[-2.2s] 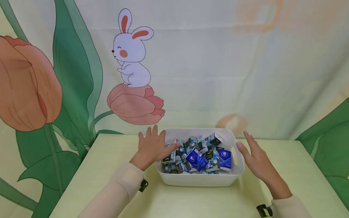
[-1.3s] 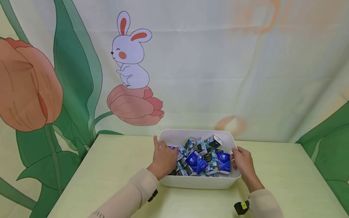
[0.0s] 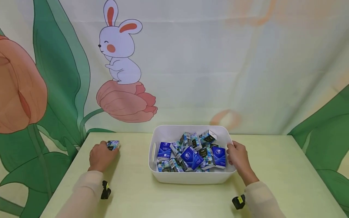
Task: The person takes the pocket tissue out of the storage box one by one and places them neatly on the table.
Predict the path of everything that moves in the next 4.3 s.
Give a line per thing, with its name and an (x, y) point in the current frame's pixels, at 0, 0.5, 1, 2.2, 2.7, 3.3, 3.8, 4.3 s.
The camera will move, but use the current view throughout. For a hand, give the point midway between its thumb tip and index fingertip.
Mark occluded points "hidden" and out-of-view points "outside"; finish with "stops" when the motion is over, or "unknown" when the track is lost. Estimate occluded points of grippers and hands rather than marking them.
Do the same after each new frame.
floral tissue pack: (112, 145) (108, 146) (104, 147) stops
dark blue tissue pack: (191, 157) (191, 157) (191, 157) (187, 147) (136, 134) (117, 148) stops
left hand: (115, 142) (115, 139) (164, 130) (178, 144) (136, 134) (119, 149) (152, 131) (166, 136)

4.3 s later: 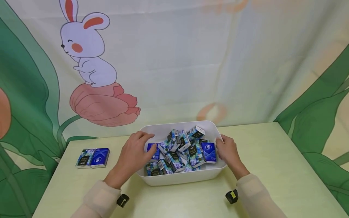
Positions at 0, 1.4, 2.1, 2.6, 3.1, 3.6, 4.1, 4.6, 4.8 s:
floral tissue pack: (173, 139) (173, 141) (112, 138) (113, 155) (107, 156) stops
floral tissue pack: (174, 161) (174, 161) (174, 161) (174, 161) (174, 161) (174, 161) (179, 163) (178, 159) (172, 145)
left hand: (153, 137) (173, 137) (119, 135) (116, 153) (149, 139) (169, 150) (174, 159) (172, 152) (167, 142)

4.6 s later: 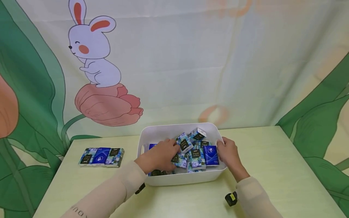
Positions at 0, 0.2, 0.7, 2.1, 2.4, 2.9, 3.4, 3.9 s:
floral tissue pack: (179, 160) (173, 146) (130, 137) hidden (121, 154) stops
floral tissue pack: (167, 167) (167, 167) (167, 167) (167, 167) (167, 167) (167, 167) (171, 169) (175, 166)
left hand: (173, 153) (169, 142) (132, 135) (143, 130) (161, 141) (167, 157) (170, 165) (172, 160)

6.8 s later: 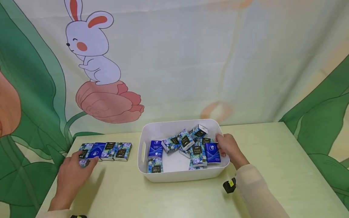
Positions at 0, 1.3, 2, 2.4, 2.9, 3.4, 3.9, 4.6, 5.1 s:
floral tissue pack: (83, 162) (75, 171) stops
floral tissue pack: (155, 165) hidden (162, 160) (166, 147) (121, 143) (97, 167) (96, 164) (89, 170) (89, 170)
left hand: (96, 150) (159, 155) (161, 160) (162, 145) (125, 139) (102, 162) (104, 155) (141, 129) (153, 138)

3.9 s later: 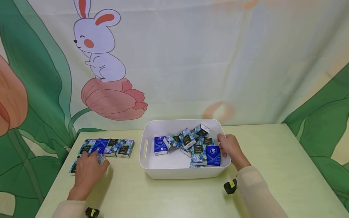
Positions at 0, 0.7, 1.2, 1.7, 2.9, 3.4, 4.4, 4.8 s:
floral tissue pack: (99, 159) (92, 164) stops
dark blue tissue pack: (160, 145) (160, 145) (160, 145) (165, 144) (140, 133) (109, 152) (107, 160) (107, 163)
left hand: (107, 151) (144, 127) (155, 136) (162, 145) (138, 132) (113, 148) (125, 147) (152, 134)

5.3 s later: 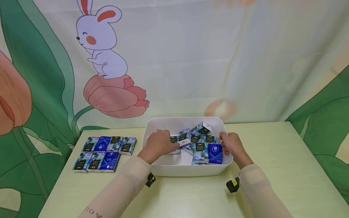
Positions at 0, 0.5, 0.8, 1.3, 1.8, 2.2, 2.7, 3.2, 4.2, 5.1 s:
floral tissue pack: (174, 144) (176, 142) (174, 141) (171, 138) (134, 134) (123, 153) (125, 160) stops
floral tissue pack: (184, 137) (184, 137) (184, 137) (184, 137) (184, 137) (184, 137) (184, 137) (184, 137) (177, 141) (97, 148)
left hand: (170, 141) (175, 145) (173, 145) (168, 143) (136, 132) (124, 150) (127, 157) (154, 132) (172, 145) (109, 144)

